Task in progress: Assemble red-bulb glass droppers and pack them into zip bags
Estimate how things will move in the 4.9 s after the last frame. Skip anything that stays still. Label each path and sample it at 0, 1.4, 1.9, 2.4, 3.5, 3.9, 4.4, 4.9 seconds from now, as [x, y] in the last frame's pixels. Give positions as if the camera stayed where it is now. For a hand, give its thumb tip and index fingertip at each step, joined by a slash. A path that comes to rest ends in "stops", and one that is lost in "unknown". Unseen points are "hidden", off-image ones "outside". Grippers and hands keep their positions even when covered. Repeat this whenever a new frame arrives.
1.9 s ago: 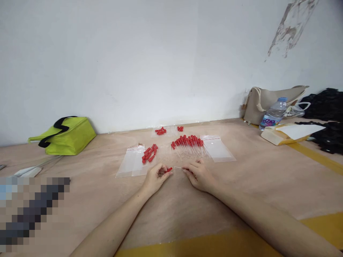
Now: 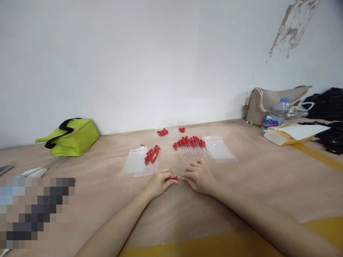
red rubber bulb: hidden hidden [151, 157] [174, 169] [174, 175] [172, 179] [171, 175] [183, 147]
glass dropper tube: hidden hidden [172, 156] [187, 163] [183, 174] [183, 175] [180, 173] [188, 155]
left hand: [179, 182]/[178, 181] [154, 160]/[154, 158] [155, 160]/[157, 158] [174, 171]/[177, 168] [176, 176]/[179, 177] [177, 179]/[179, 179] [176, 176]/[177, 175] [171, 172]/[172, 170]
right hand: [184, 178]/[183, 179] [176, 152]/[178, 154] [174, 153]/[176, 152] [195, 167]/[188, 164] [189, 173]/[183, 174] [188, 175]/[184, 177] [183, 175]/[180, 175] [188, 154]/[188, 158]

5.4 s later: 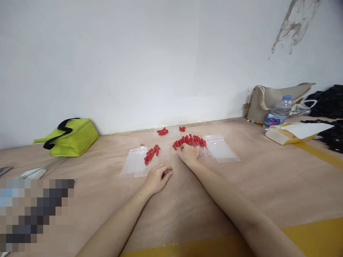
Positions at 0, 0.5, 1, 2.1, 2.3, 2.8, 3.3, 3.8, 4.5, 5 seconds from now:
red rubber bulb: [146, 163] [146, 161] [148, 162] [173, 169] [172, 168] [173, 173] [172, 177] [171, 174] [183, 145] hidden
glass dropper tube: hidden hidden [171, 155] [184, 167] [184, 167] [184, 172] [183, 175] [181, 174] hidden hidden
left hand: [172, 173]/[173, 170] [149, 158]/[147, 155] [153, 160]/[153, 158] [175, 172]/[173, 171] [175, 171]/[173, 170] [176, 173]/[178, 174] [177, 177]/[178, 178] [176, 176]/[175, 175] [172, 175]/[172, 173] [154, 161]/[152, 158]
right hand: [181, 148]/[182, 150] [173, 153]/[175, 155] [173, 155]/[174, 155] [190, 168]/[188, 171] [190, 169]/[188, 172] [189, 173]/[187, 176] [189, 175]/[187, 177] [185, 175]/[186, 176] [181, 147]/[183, 151] [172, 151]/[175, 152]

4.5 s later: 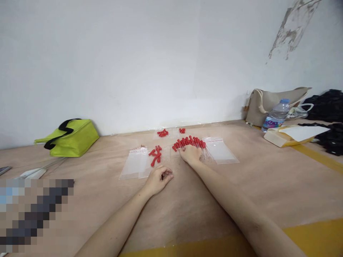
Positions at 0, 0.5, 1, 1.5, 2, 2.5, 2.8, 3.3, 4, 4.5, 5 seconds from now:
red rubber bulb: [153, 163] [152, 162] [148, 162] [170, 170] [171, 171] [174, 176] [173, 177] [173, 180] [184, 143] [184, 145] hidden
glass dropper tube: hidden hidden [170, 156] [188, 159] [182, 170] [183, 175] [183, 176] [184, 178] [189, 150] hidden hidden
left hand: [172, 176]/[172, 174] [154, 162]/[152, 159] [150, 162]/[149, 162] [172, 170]/[172, 171] [174, 172]/[175, 174] [177, 177]/[179, 179] [177, 178]/[178, 180] [178, 179]/[179, 182] [162, 167]/[162, 167] [163, 168]/[163, 168] [156, 151]/[156, 147]
right hand: [181, 148]/[183, 152] [172, 152]/[175, 154] [173, 155]/[173, 158] [198, 163]/[191, 160] [189, 171]/[185, 172] [189, 174]/[185, 176] [190, 176]/[188, 178] [188, 177]/[187, 181] [189, 147]/[190, 150] [183, 147]/[186, 150] [169, 153]/[173, 155]

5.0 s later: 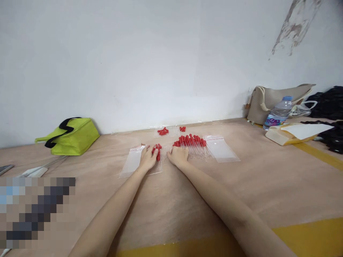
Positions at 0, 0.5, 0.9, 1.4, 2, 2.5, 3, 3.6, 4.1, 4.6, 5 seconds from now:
red rubber bulb: hidden hidden [158, 153] [159, 155] [160, 156] [172, 169] [171, 169] [173, 175] [173, 179] [172, 180] [170, 181]
glass dropper tube: [168, 155] [177, 159] [183, 163] [187, 163] [187, 160] [187, 162] [181, 169] [182, 174] [182, 176] [182, 177] [181, 180]
left hand: [156, 150]/[156, 146] [167, 148]/[168, 148] [164, 152]/[161, 153] [163, 156]/[161, 158] [163, 156]/[164, 156] [172, 170]/[175, 170] [172, 171]/[171, 167] [175, 176]/[178, 177] [178, 179]/[177, 182] [179, 180]/[180, 182] [177, 185]/[178, 180]
right hand: [169, 152]/[173, 154] [179, 162]/[183, 163] [183, 166]/[187, 165] [191, 165]/[192, 167] [193, 164]/[188, 160] [192, 165]/[188, 165] [187, 171]/[183, 171] [187, 173]/[180, 174] [190, 176]/[185, 179] [184, 178]/[180, 179] [185, 178]/[185, 178]

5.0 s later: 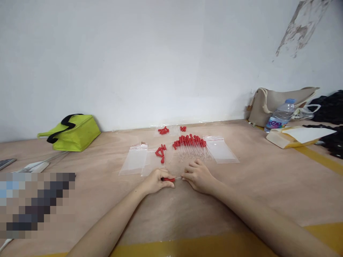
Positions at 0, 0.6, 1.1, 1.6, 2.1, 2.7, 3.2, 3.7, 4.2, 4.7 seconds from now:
red rubber bulb: [169, 180] [180, 144] [178, 144] hidden hidden hidden hidden hidden hidden hidden
glass dropper tube: [180, 178] [183, 152] hidden hidden hidden hidden hidden hidden hidden hidden
red rubber bulb: [162, 161] [162, 161] [162, 161] [163, 160] [157, 163] [165, 167] [168, 169] [172, 174] [170, 176] [169, 177]
glass dropper tube: hidden hidden hidden hidden [169, 154] [184, 161] [181, 167] [181, 172] stops
left hand: [176, 184]/[177, 179] [171, 172]/[172, 170] [171, 173]/[172, 171] [162, 164]/[161, 159] [161, 163]/[160, 161] [169, 167]/[169, 167] [171, 170]/[172, 170] [174, 175]/[177, 177] [175, 177]/[175, 178] [175, 179]/[175, 181]
right hand: [184, 177]/[184, 177] [181, 147]/[182, 152] [176, 150]/[181, 154] [174, 151]/[175, 153] [171, 151]/[172, 151] [191, 164]/[187, 163] [188, 169]/[184, 170] [187, 171]/[188, 175] [188, 171]/[189, 175] [184, 174]/[185, 177]

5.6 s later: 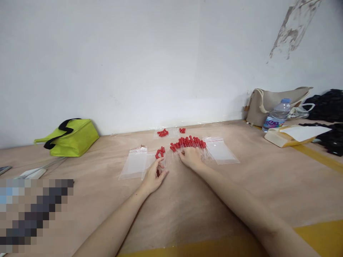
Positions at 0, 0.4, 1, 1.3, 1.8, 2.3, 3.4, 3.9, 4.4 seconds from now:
red rubber bulb: hidden hidden hidden hidden [158, 157] [158, 157] [171, 173] stops
glass dropper tube: hidden hidden hidden hidden [173, 154] [193, 158] [182, 170] [182, 173] [181, 174]
left hand: [167, 171]/[165, 159] [167, 171]/[166, 160] [167, 171]/[167, 161] [167, 171]/[168, 164] [163, 168]/[163, 161] [156, 161]/[160, 158] [173, 173]/[176, 174] stops
right hand: [180, 152]/[183, 156] [177, 153]/[181, 156] [175, 154]/[176, 156] [174, 154]/[175, 154] [172, 150]/[175, 152] [193, 155]/[196, 162] [188, 169]/[189, 174] [187, 172]/[188, 176] [186, 174]/[186, 178]

